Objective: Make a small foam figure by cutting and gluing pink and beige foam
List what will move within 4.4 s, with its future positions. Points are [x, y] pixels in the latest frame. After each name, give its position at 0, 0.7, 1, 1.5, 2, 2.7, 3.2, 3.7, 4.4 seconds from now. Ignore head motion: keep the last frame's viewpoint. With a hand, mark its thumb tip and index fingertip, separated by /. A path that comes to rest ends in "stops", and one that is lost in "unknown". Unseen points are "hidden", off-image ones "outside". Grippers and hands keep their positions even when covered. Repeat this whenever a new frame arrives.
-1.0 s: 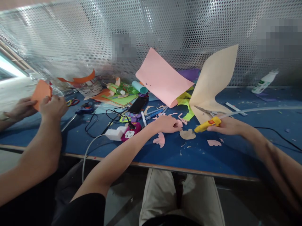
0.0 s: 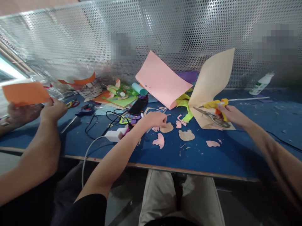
yellow hot glue gun: [217, 105] [218, 117] stops
beige bear-head foam cutout: [167, 128] [167, 128] [166, 128] [167, 127] [169, 128] [183, 122] [188, 128] [187, 135] [187, 137]
left hand: [166, 127]/[163, 126] [172, 120]/[166, 120] [165, 131]/[162, 126] [164, 129]/[161, 125] [165, 128]/[166, 125] [181, 120]/[177, 123] [185, 126]/[181, 131] [180, 132]/[176, 136] [183, 133]/[175, 134]
right hand: [218, 105]/[219, 117] [204, 114]/[207, 112] [205, 114]/[207, 112] [203, 114]/[204, 115] [202, 115]/[203, 115] [198, 119]/[195, 122] [194, 126]/[196, 131] [192, 132]/[196, 135] [191, 133]/[196, 136]

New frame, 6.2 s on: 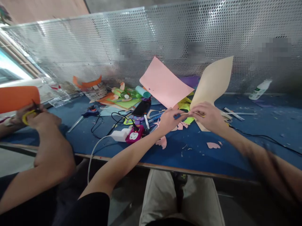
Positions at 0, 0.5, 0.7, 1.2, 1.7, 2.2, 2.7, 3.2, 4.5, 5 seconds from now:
left hand: [188, 116]/[185, 116] [189, 119]/[182, 125] [189, 119]/[184, 126] [190, 118]/[190, 118] [189, 119]/[188, 125] [189, 118]/[180, 123] [186, 114]/[186, 115] [184, 113]/[184, 112] [185, 115]/[186, 117] [186, 117]/[185, 118]
right hand: [191, 114]/[191, 114] [192, 117]/[192, 118] [192, 118]/[193, 119] [192, 118]/[194, 121] [192, 117]/[197, 123] [192, 119]/[191, 122] [197, 113]/[195, 115] [189, 121]/[192, 123] unknown

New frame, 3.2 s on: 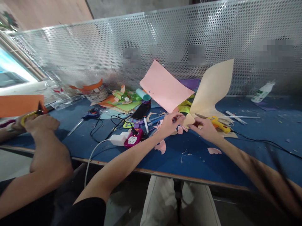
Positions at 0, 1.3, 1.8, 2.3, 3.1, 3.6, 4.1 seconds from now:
beige bear-head foam cutout: [189, 120] [191, 116] [192, 117] [190, 116] [190, 113] [189, 114] [189, 118]
left hand: [184, 117]/[184, 116] [185, 119]/[185, 121] [185, 121]/[185, 122] [184, 120]/[184, 120] [182, 118]/[183, 117] [182, 119]/[183, 118] [184, 121]/[181, 123]

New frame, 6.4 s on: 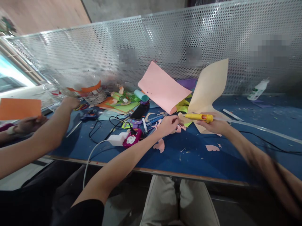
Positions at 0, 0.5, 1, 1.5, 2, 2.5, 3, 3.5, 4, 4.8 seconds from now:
yellow hot glue gun: [200, 117] [200, 117] [200, 117] [200, 116] [203, 114] [206, 115] [198, 119] [197, 120] [198, 119] [210, 105]
beige bear-head foam cutout: [182, 118] [182, 117] [181, 115] [180, 111] [182, 113] [180, 110] [182, 118] [183, 114] [183, 118] [181, 112]
left hand: [179, 119]/[179, 126] [178, 119]/[178, 124] [177, 118]/[178, 123] [175, 115]/[177, 120] [176, 117]/[179, 121] [173, 115]/[175, 120] [178, 120]/[179, 124] [177, 118]/[177, 123] [178, 121]/[179, 124] [175, 116]/[177, 120]

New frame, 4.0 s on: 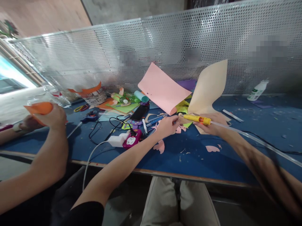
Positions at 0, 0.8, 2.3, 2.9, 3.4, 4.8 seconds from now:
yellow hot glue gun: [198, 119] [210, 106] [199, 120] [198, 119] [201, 117] [198, 120]
beige bear-head foam cutout: [183, 119] [181, 113] [184, 122] [184, 122] [184, 121] [183, 117]
right hand: [194, 123]/[197, 119] [205, 108]/[207, 115] [194, 123]/[201, 121] [194, 122]/[199, 118] [196, 120]/[199, 117] [194, 124]/[200, 121]

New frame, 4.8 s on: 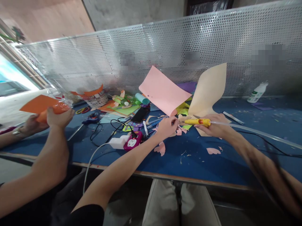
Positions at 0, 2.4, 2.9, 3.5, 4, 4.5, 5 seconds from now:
yellow hot glue gun: [199, 122] hidden [206, 118] [204, 121] [206, 118] [205, 119] [212, 108]

